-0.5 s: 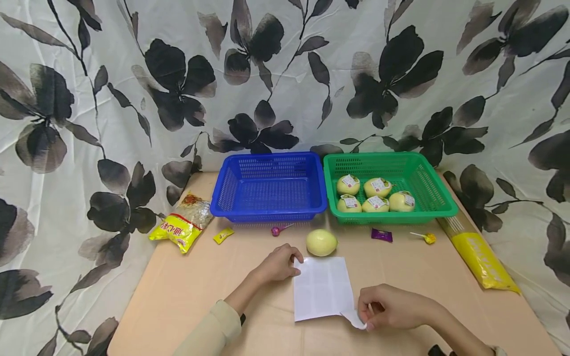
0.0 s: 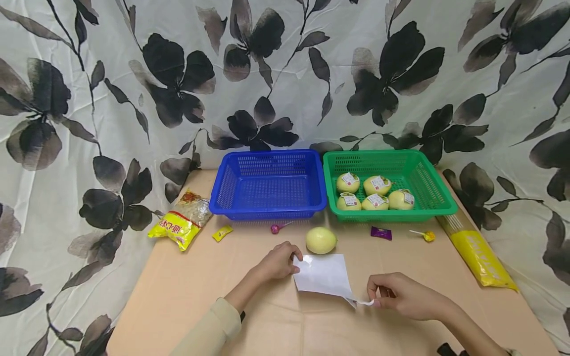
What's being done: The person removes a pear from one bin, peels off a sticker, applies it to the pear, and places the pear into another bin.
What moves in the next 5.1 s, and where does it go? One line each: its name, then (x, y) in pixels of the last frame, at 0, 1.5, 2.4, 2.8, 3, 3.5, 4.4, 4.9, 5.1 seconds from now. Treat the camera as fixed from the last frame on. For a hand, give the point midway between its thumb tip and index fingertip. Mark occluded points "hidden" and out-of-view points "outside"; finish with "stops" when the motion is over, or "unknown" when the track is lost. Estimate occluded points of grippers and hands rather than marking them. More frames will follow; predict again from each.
printed fruit sticker: (361, 302) (323, 240) (323, 238) (323, 238) (323, 238) (323, 239) (323, 238) (325, 239) (330, 240)
left hand: (298, 269) (307, 239) (314, 240) (314, 238) (314, 238) (314, 239) (314, 238) (315, 239) (319, 240)
right hand: (374, 308) (333, 240) (334, 238) (334, 239) (334, 238) (338, 240) (322, 243) (323, 248) (328, 251)

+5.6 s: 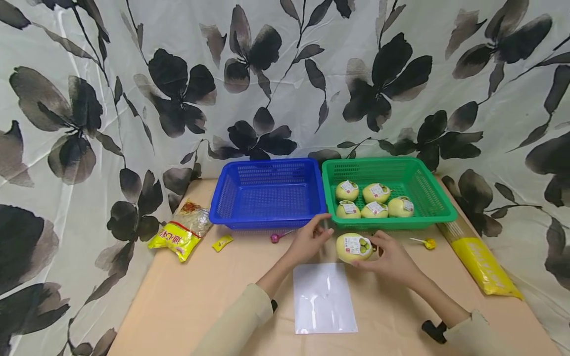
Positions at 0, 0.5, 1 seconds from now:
pale yellow pear: (354, 248) (381, 208) (397, 176)
printed fruit sticker: (357, 245) (386, 204) (399, 171)
right hand: (356, 255) (387, 216) (403, 183)

